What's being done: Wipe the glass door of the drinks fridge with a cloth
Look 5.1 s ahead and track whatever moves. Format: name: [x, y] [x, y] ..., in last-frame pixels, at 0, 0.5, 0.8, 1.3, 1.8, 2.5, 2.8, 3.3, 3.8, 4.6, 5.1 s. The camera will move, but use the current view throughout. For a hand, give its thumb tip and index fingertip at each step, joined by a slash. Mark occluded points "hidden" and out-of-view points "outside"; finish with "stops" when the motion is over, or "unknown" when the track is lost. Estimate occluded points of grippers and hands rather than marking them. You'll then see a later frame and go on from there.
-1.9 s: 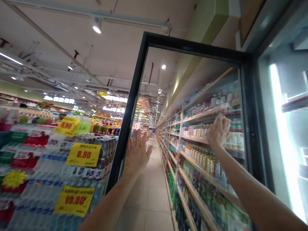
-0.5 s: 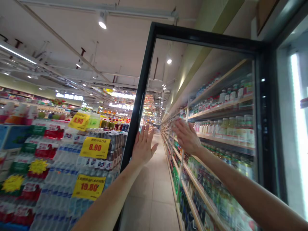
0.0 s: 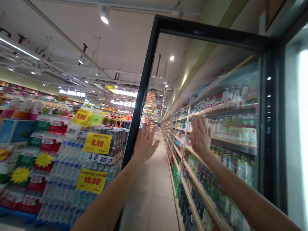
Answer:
small pale patterned cloth: [199, 123] [201, 147] [194, 151] [213, 152] [201, 161] [210, 174] [199, 177] [234, 177] [198, 178] [196, 170] [222, 160]
left hand: [158, 140]/[156, 126] [165, 148]/[163, 134] [165, 148]/[162, 134] [165, 148]/[163, 134] [166, 149]/[163, 135] [166, 149]/[163, 135] [165, 151]/[164, 138] [173, 171]/[175, 157] stops
right hand: [193, 133]/[193, 121] [192, 156]/[192, 143] [190, 160]/[189, 147] [201, 163]/[204, 150] [198, 170]/[197, 157] [203, 182]/[203, 169] [194, 187]/[196, 173] [221, 183]/[228, 171] [196, 187]/[194, 173] [188, 180]/[186, 166] [210, 169]/[215, 157]

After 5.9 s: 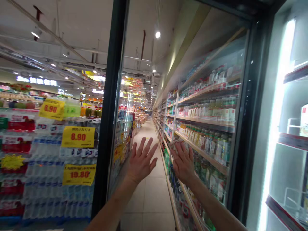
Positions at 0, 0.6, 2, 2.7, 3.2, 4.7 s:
small pale patterned cloth: [179, 147] [206, 139] [194, 126] [176, 122] [186, 101] [161, 114]
left hand: [157, 157]/[158, 144] [157, 157]/[158, 144] [156, 157]/[157, 145] [156, 157]/[157, 145] [154, 158]/[157, 145] [141, 128]/[138, 114]
right hand: [178, 156]/[175, 145] [194, 149]/[199, 138] [186, 134]/[184, 124] [176, 129]/[171, 119] [180, 110]/[181, 97] [160, 122]/[154, 111]

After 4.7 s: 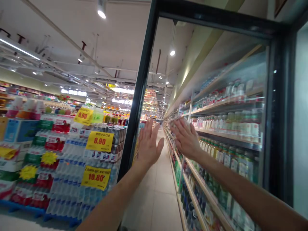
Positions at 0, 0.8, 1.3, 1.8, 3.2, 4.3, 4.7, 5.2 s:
small pale patterned cloth: [178, 126] [219, 122] [208, 121] [237, 136] [230, 154] [209, 159] [209, 163] [226, 157]
left hand: [160, 139]/[158, 125] [166, 131]/[165, 119] [177, 135]/[176, 122] [174, 134]/[175, 122] [183, 160]/[185, 146] stops
right hand: [177, 134]/[171, 123] [214, 128]/[215, 116] [207, 132]/[201, 121] [227, 143]/[228, 130] [216, 164]/[222, 151] [202, 166]/[204, 153] [204, 170]/[205, 157] [215, 166]/[217, 153]

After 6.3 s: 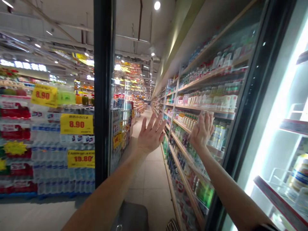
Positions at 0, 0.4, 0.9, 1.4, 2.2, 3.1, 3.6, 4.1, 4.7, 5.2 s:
small pale patterned cloth: [206, 119] [207, 116] [180, 121] [211, 108] [195, 97] [166, 92] [151, 102] [203, 72] [227, 91] [201, 92]
left hand: [164, 134]/[166, 121] [164, 133]/[166, 121] [163, 133]/[166, 121] [163, 133]/[166, 121] [163, 134]/[166, 121] [132, 124]/[131, 110] [128, 125]/[126, 109] [148, 101]/[144, 84] stops
right hand: [192, 129]/[196, 117] [193, 126]/[199, 115] [179, 128]/[176, 116] [197, 116]/[201, 105] [185, 108]/[188, 95] [159, 113]/[157, 99] [153, 117]/[144, 105] [194, 81]/[196, 68] [216, 91]/[225, 78] [195, 101]/[195, 88]

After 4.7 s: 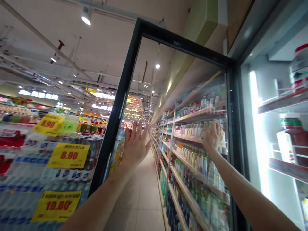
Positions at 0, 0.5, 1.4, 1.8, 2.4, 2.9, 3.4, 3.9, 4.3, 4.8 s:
small pale patterned cloth: [216, 130] [195, 130] [172, 136] [149, 127] [153, 143] [139, 147] [144, 156] [157, 177] [155, 158] [156, 150]
left hand: [150, 139]/[148, 125] [150, 139]/[148, 125] [170, 143]/[171, 133] [153, 136]/[151, 126] [157, 154]/[159, 141] [143, 161]/[144, 147] [143, 170]/[148, 156] [153, 186]/[162, 172] [155, 165]/[160, 152] [157, 165]/[162, 151]
right hand: [208, 129]/[212, 120] [192, 138]/[190, 127] [189, 136]/[194, 125] [187, 136]/[190, 127] [187, 137]/[189, 127] [187, 137]/[189, 128] [188, 137]/[189, 128] [187, 137]/[189, 128] stops

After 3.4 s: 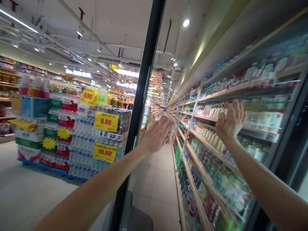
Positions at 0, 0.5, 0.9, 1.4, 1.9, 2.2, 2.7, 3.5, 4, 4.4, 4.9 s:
small pale patterned cloth: [167, 127] [179, 147] [179, 130] [180, 123] [177, 125] [170, 117] [182, 142] [194, 148] [192, 120] [192, 112] [165, 104]
left hand: [166, 139]/[171, 127] [175, 154]/[184, 144] [179, 136]/[185, 125] [181, 137]/[187, 125] [177, 139]/[182, 125] [172, 133]/[175, 119] [177, 151]/[185, 140] [189, 151]/[201, 141] [191, 132]/[198, 119] [193, 124]/[198, 110] [171, 115]/[170, 100]
right hand: [222, 114]/[225, 103] [220, 114]/[225, 103] [218, 116]/[226, 104] [218, 116]/[227, 104] [218, 116]/[226, 104] [217, 116]/[224, 104] [217, 116]/[224, 103] [213, 129]/[220, 116] [213, 129]/[219, 116] stops

